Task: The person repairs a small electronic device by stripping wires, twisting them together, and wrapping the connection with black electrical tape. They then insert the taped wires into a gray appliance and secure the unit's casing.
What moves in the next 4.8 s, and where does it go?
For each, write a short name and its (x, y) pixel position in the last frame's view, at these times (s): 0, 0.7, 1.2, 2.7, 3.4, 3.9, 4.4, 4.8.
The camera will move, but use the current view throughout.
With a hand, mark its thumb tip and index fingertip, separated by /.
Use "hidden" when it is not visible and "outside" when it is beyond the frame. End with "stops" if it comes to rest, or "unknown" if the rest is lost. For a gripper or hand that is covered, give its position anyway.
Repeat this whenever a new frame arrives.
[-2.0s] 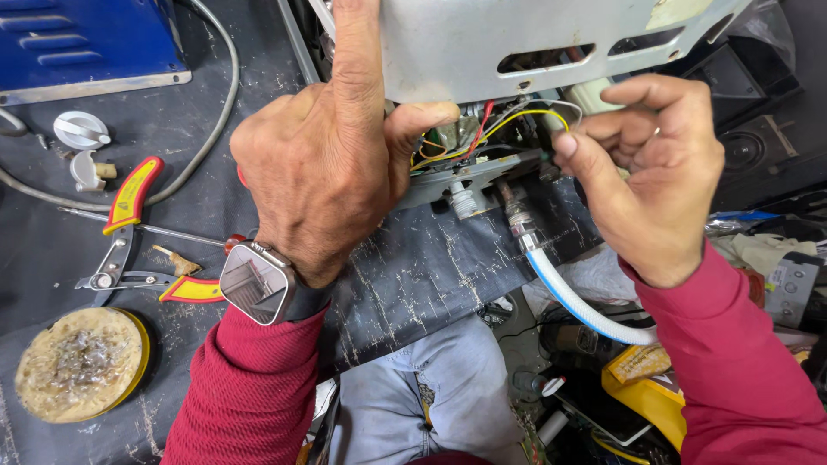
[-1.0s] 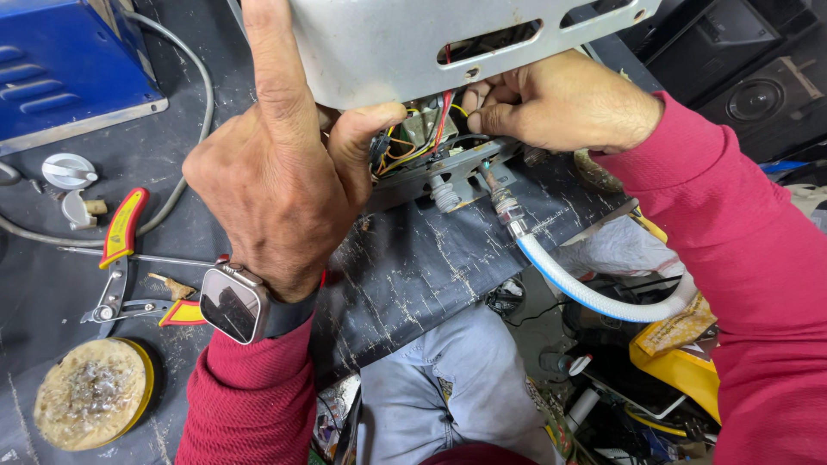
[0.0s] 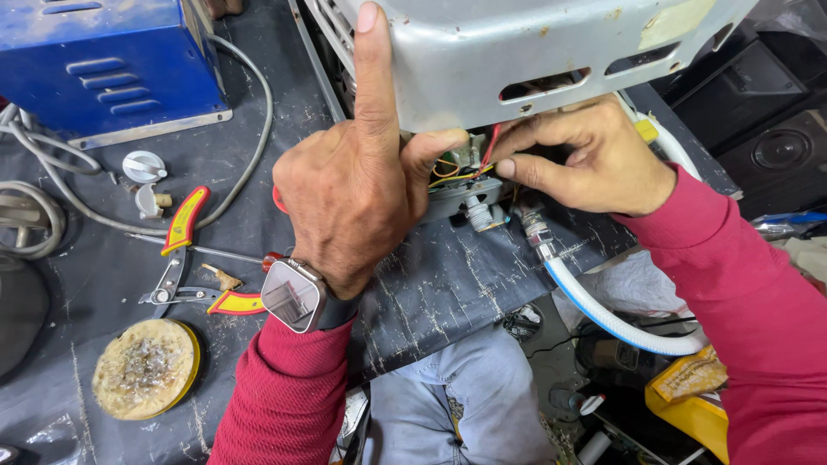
gray metal appliance cover with black dial panel: (536, 52) (524, 46) (526, 58) (538, 28) outside (533, 25) (500, 49) (487, 48)
bundle of yellow, red and black wires: (468, 165) (481, 166) (475, 171) (495, 150) stops
left hand: (463, 137)/(352, 25) (450, 162)/(356, 70) (464, 174)/(358, 80) (444, 184)/(448, 76) (436, 178)/(437, 78) (448, 190)/(447, 79) (430, 207)/(425, 97) (437, 195)/(421, 91)
right hand: (507, 168)/(497, 159) (523, 190)/(520, 159) (509, 201)/(507, 171) (647, 116)/(748, 14) (605, 167)/(651, 21) (620, 160)/(661, 24) (595, 41)/(580, 19) (576, 7)/(557, 21)

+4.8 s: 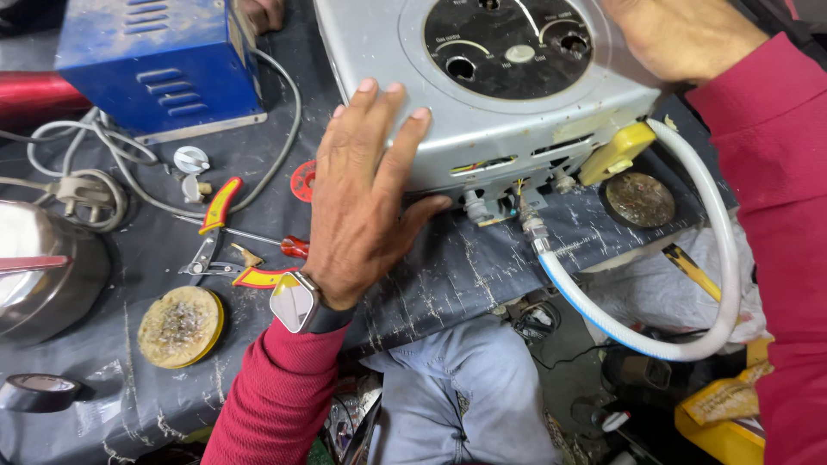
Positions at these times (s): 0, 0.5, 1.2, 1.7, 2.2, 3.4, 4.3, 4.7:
gray metal appliance cover with black dial panel: (491, 67) (504, 48) (522, 30) (517, 25) (516, 32) (497, 59) (499, 52) (469, 63)
yellow plastic battery box: (616, 154) (616, 154) (648, 146) (635, 150) (639, 148) (634, 139) stops
left hand: (444, 203)/(422, 110) (463, 198)/(442, 110) (563, 161)/(576, 92) (612, 143)/(643, 47) (597, 121)/(634, 51) (447, 195)/(447, 90) (430, 202)/(413, 87) (399, 217)/(337, 92)
right hand: (594, 19)/(587, 25) (618, 6)/(599, 16) (636, 144)/(707, 109) (605, 156)/(677, 129) (605, 156)/(688, 113) (590, 160)/(638, 53) (602, 152)/(667, 64) (592, 149)/(644, 65)

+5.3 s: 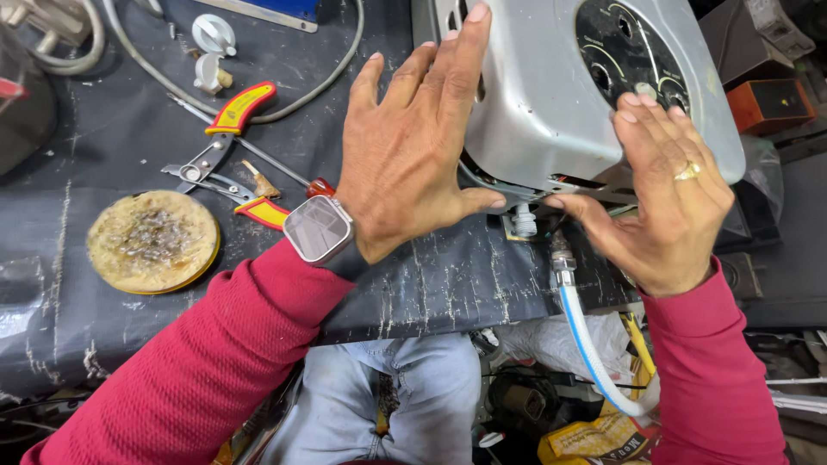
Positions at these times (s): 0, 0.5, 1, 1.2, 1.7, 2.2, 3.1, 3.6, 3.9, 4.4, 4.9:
gray metal appliance cover with black dial panel: (601, 80) (582, 93) (612, 102) (612, 97) (633, 105) (635, 24) (687, 39) (700, 34) (686, 34) (677, 30) (665, 34)
left hand: (496, 211)/(464, 22) (504, 223)/(488, 57) (559, 213)/(567, 68) (559, 205)/(589, 96) (532, 223)/(584, 98) (511, 213)/(571, 73) (527, 199)/(584, 101) (522, 195)/(581, 102) (531, 199)/(588, 103) stops
right hand: (552, 193)/(625, 116) (572, 211)/(644, 162) (585, 193)/(665, 163) (596, 189)/(649, 148) (599, 209)/(673, 161) (618, 223)/(721, 138) (679, 222)/(783, 142) (600, 214)/(604, 114) (609, 209)/(612, 126) (594, 145)/(615, 151) (600, 130)/(631, 127)

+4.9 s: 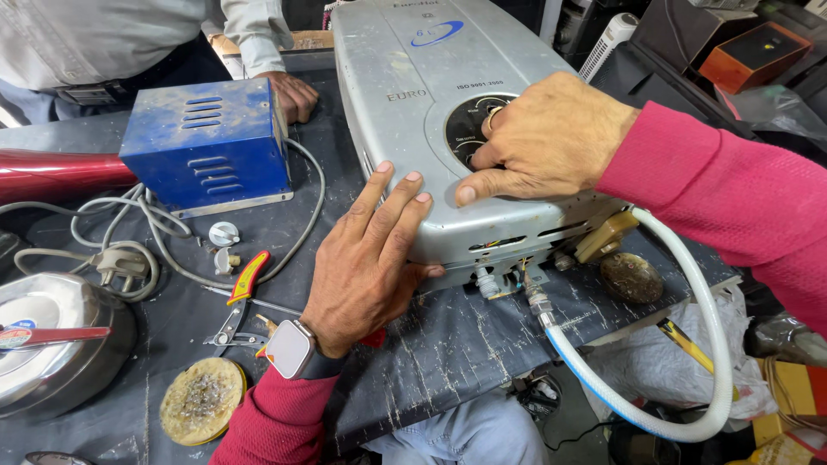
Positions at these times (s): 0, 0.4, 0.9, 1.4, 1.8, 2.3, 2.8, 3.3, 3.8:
gray metal appliance cover with black dial panel: (465, 114) (458, 115) (469, 114) (468, 114) (484, 117) (513, 135) (513, 135) (545, 132) (516, 143)
yellow plastic battery box: (605, 236) (605, 236) (605, 236) (605, 236) (605, 236) (619, 233) (618, 228) (618, 224) (614, 229)
left hand: (436, 269)/(423, 196) (434, 270)/(420, 195) (432, 274)/(417, 196) (435, 271)/(420, 194) (442, 275)/(423, 185) (453, 266)/(436, 181) (450, 266)/(428, 184) (553, 256)/(555, 203) (602, 223)/(612, 163)
right hand: (456, 200)/(500, 172) (473, 200)/(469, 174) (503, 116)/(491, 110) (499, 121)/(487, 111) (604, 199)/(601, 122) (618, 240)/(651, 145) (577, 241)/(660, 185) (596, 228)/(632, 213) (591, 228)/(627, 221)

